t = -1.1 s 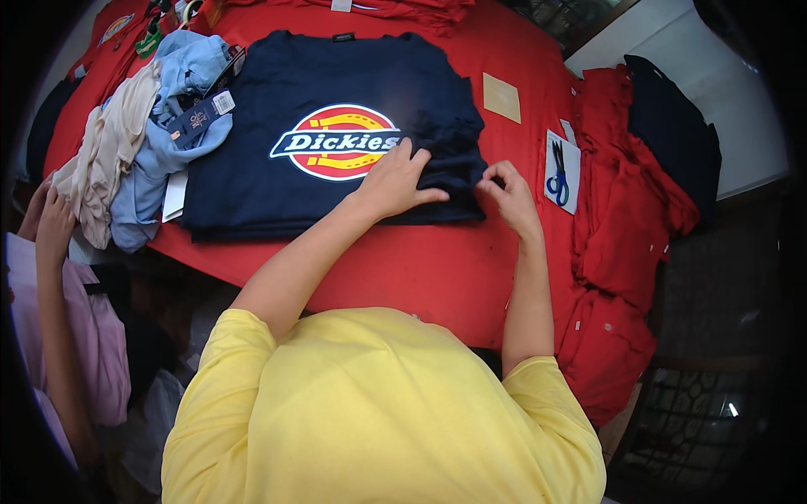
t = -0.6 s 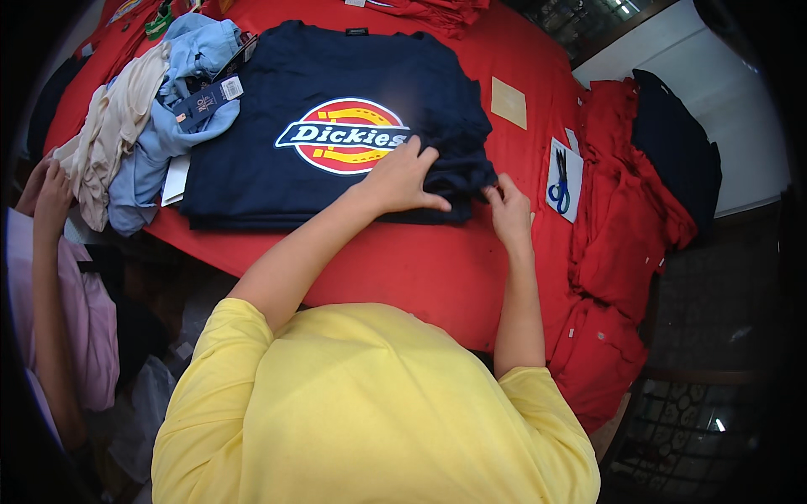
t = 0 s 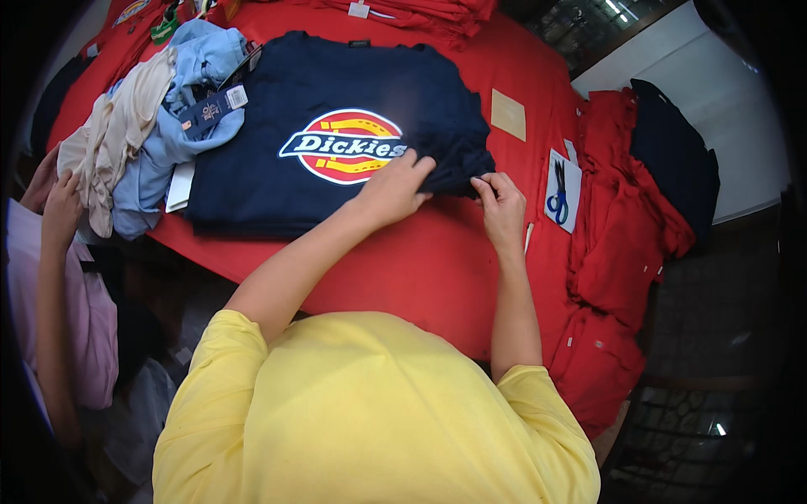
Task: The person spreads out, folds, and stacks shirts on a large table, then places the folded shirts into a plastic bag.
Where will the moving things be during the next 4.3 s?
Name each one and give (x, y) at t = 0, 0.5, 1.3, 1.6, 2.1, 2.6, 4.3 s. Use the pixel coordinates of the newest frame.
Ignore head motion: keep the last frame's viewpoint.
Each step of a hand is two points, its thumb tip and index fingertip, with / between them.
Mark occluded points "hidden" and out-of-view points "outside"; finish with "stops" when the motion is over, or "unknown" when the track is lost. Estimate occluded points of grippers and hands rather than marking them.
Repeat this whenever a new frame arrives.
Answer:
stack of navy Dickies shirts: (343, 139) (351, 155) (349, 157) (347, 157) (358, 206) (353, 208) (80, 225)
left hand: (430, 201)/(428, 166) (448, 262)/(452, 259) (417, 257)/(444, 240) (426, 207)/(429, 183) (372, 150)/(395, 117) (378, 155)/(402, 132) outside/(247, 500)
right hand: (477, 184)/(478, 181) (494, 196)/(451, 182) (480, 179)/(463, 182) (454, 172)/(447, 168) (449, 284)/(444, 260) (451, 277)/(444, 256) (83, 328)/(89, 334)

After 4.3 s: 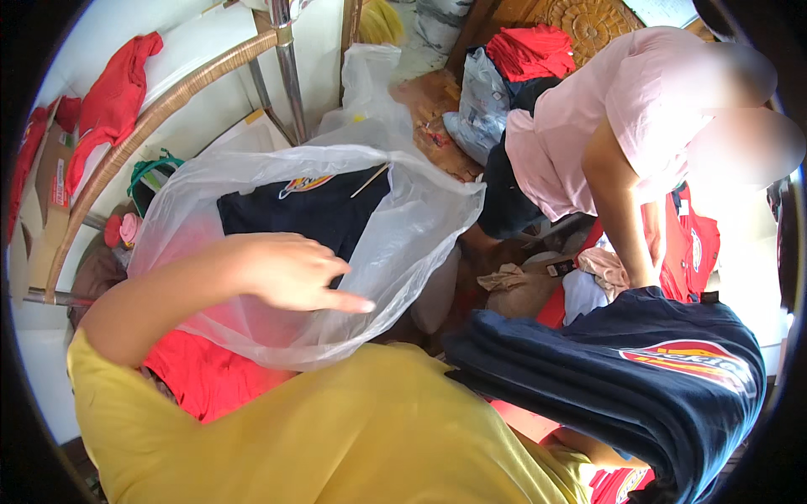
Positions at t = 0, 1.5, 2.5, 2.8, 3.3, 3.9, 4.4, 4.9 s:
stack of navy Dickies shirts: (643, 375) (423, 58) (323, 193) (323, 193) (323, 193) hidden hidden hidden
large translucent plastic bag: (309, 246) (294, 219) (276, 215) (294, 211) (360, 234) (363, 250) (390, 269) (390, 269)
left hand: (355, 312)/(325, 275) (221, 128)/(255, 84) (145, 182)/(150, 160) (196, 166)/(192, 134) (294, 307)/(303, 297) (316, 274)/(320, 268) outside unknown
right hand: (614, 338)/(597, 310) outside (348, 307)/(347, 271) (477, 235)/(461, 217) (344, 338)/(348, 332) (442, 292)/(461, 274) (521, 473)/(529, 474) (520, 465)/(531, 469)

